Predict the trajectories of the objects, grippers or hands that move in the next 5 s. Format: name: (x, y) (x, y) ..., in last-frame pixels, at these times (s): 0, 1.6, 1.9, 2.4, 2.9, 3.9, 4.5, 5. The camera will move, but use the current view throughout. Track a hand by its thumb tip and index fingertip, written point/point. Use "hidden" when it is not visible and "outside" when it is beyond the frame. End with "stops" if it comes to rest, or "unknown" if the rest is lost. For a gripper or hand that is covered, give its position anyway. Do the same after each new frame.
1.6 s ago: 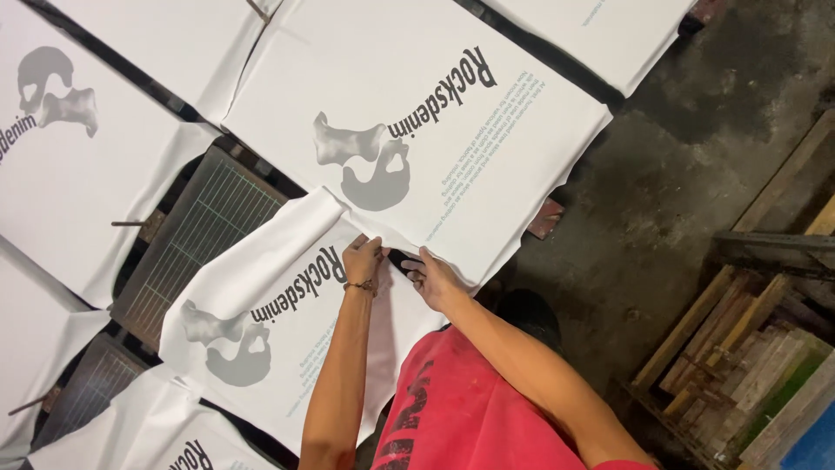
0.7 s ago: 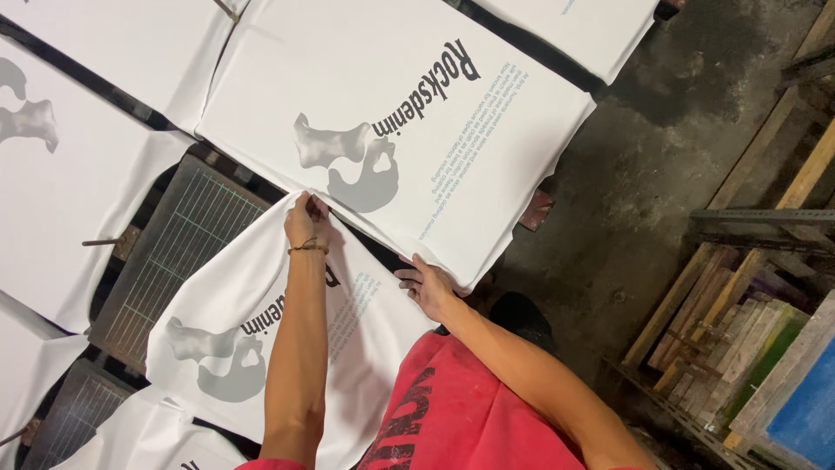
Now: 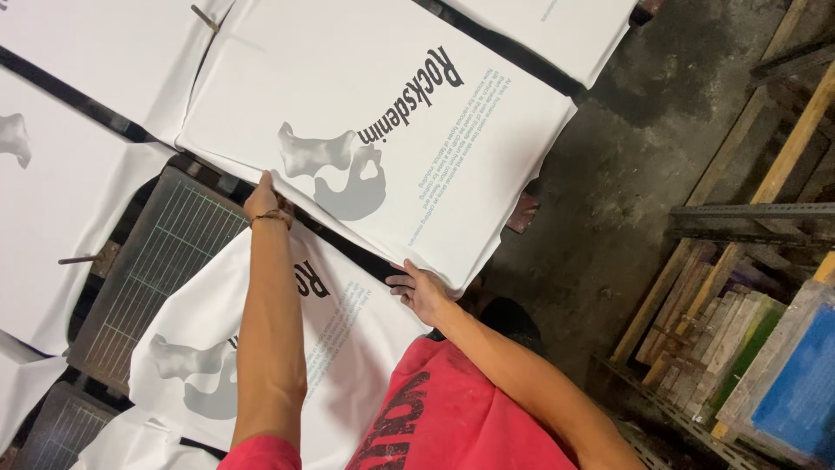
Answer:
white Rocksdenim printed fabric panel: (381, 141) (443, 14) (395, 104) (376, 144) stops
white Rocksdenim printed fabric panel: (555, 26) (555, 26) (555, 26) (555, 26) (555, 26) (555, 26) outside outside
right hand: (406, 260)/(392, 263) (538, 140)/(496, 144) (429, 240)/(412, 252) (428, 267)/(410, 271) (520, 180)/(499, 180) (534, 66)/(521, 83) (537, 70)/(520, 76) (536, 60)/(523, 69)

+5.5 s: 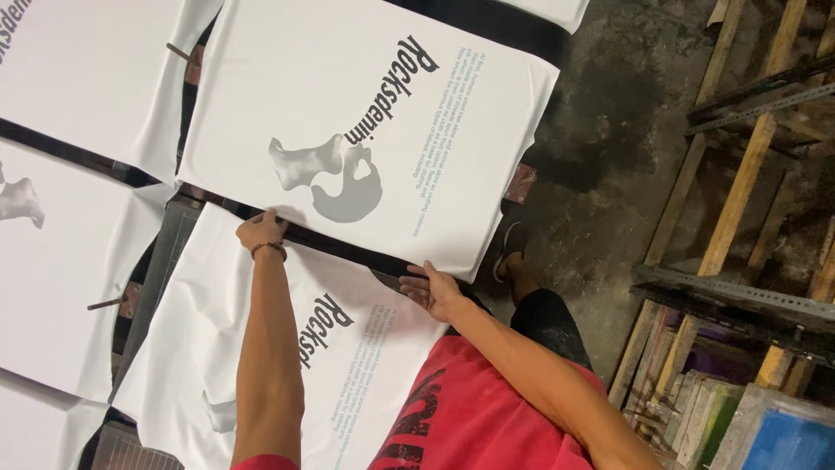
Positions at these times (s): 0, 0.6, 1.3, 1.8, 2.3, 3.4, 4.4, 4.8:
white Rocksdenim printed fabric panel: (369, 137) (371, 136) (380, 105) outside (418, 6) (348, 120) stops
left hand: (274, 210)/(271, 215) (272, 196)/(273, 206) (254, 117)/(256, 124) unknown
right hand: (428, 261)/(409, 267) (432, 256)/(416, 260) (464, 197)/(447, 192) (617, 22)/(590, 100) (567, 111)/(524, 102) (490, 211)/(475, 211) (568, 8)/(552, 10) (510, 5)/(509, 30)

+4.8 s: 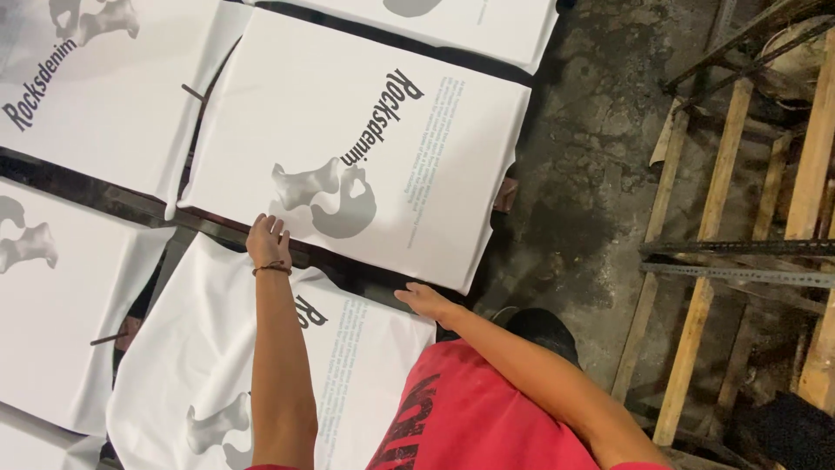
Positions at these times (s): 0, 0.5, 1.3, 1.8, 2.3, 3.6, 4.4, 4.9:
white Rocksdenim printed fabric panel: (359, 157) (359, 157) (359, 157) (359, 157) (358, 156) (360, 151) (365, 55) outside
left hand: (265, 219)/(261, 216) (258, 227)/(249, 237) (266, 234)/(271, 237) (264, 225)/(259, 230) (253, 220)/(256, 231) (248, 201)/(256, 201) outside unknown
right hand: (394, 292)/(408, 287) (399, 276)/(407, 281) (409, 272)/(401, 276) (416, 266)/(404, 277) (414, 266)/(405, 276) (414, 245)/(404, 254) (505, 77)/(498, 118) (537, 50)/(543, 13)

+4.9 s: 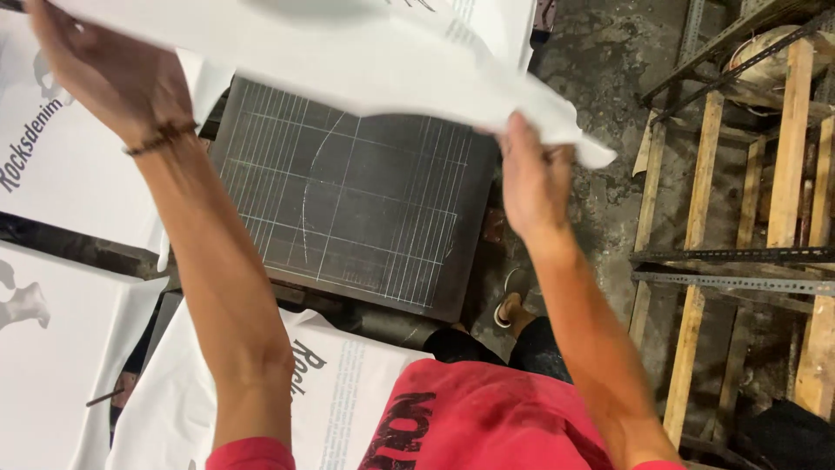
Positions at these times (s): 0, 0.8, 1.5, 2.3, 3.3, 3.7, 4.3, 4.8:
white Rocksdenim printed fabric panel: (365, 55) (360, 176) (340, 185) stops
right hand: (516, 122)/(519, 85) (430, 285)/(418, 294) (417, 309)/(407, 313) (476, 233)/(461, 235) (523, 68)/(508, 75) (496, 50)/(481, 60) (473, 73)/(468, 99) (469, 87)/(461, 105)

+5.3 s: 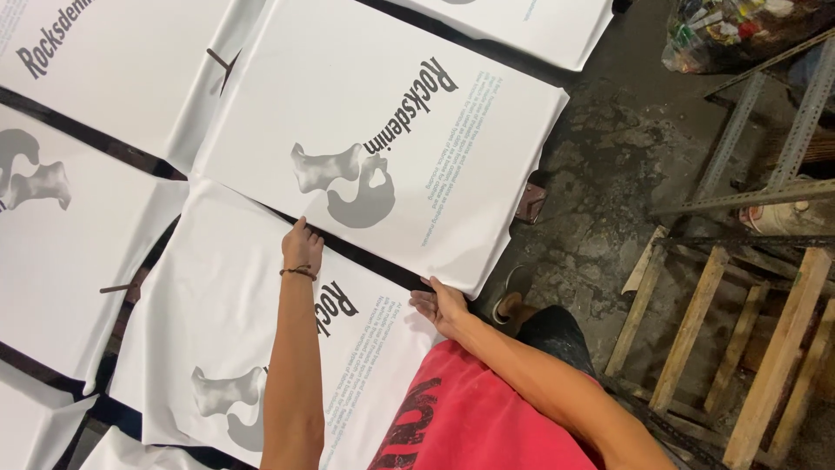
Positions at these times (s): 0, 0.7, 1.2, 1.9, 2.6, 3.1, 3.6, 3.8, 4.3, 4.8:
white Rocksdenim printed fabric panel: (385, 146) (386, 145) (385, 144) (384, 141) (422, 26) (454, 13) (448, 23) (411, 73) (376, 159) (376, 159)
left hand: (305, 216)/(302, 225) (305, 221)/(292, 224) (296, 211)/(291, 219) (280, 186)/(288, 190) outside unknown
right hand: (434, 277)/(423, 278) (433, 265)/(423, 273) (434, 265)/(423, 273) (436, 252)/(428, 262) (582, 82)/(566, 118) (633, 12)/(612, 32) (574, 97)/(590, 92) (490, 192)/(483, 192) (439, 297)/(434, 302) (501, 228)/(487, 231)

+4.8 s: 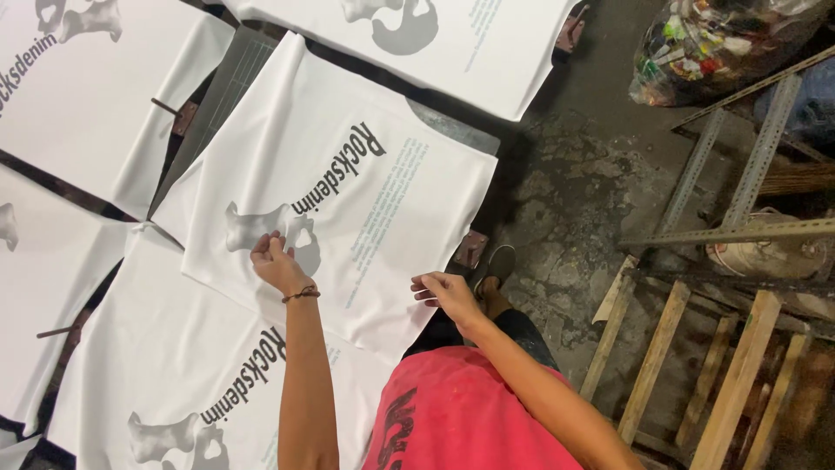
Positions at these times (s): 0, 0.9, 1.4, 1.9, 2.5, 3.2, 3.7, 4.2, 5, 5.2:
white Rocksdenim printed fabric panel: (437, 39) (437, 39) (437, 39) (437, 39) (420, 3) outside outside outside outside outside
left hand: (274, 239)/(265, 237) (409, 142)/(405, 136) (354, 68)/(342, 70) (317, 52)/(312, 74) (315, 27)/(310, 36) outside outside unknown
right hand: (424, 278)/(413, 280) (514, 145)/(499, 150) (465, 97)/(458, 115) (464, 101)/(454, 120) (468, 97)/(454, 107) (479, 33)/(465, 45) outside outside (484, 66)/(470, 78) (499, 56)/(484, 67)

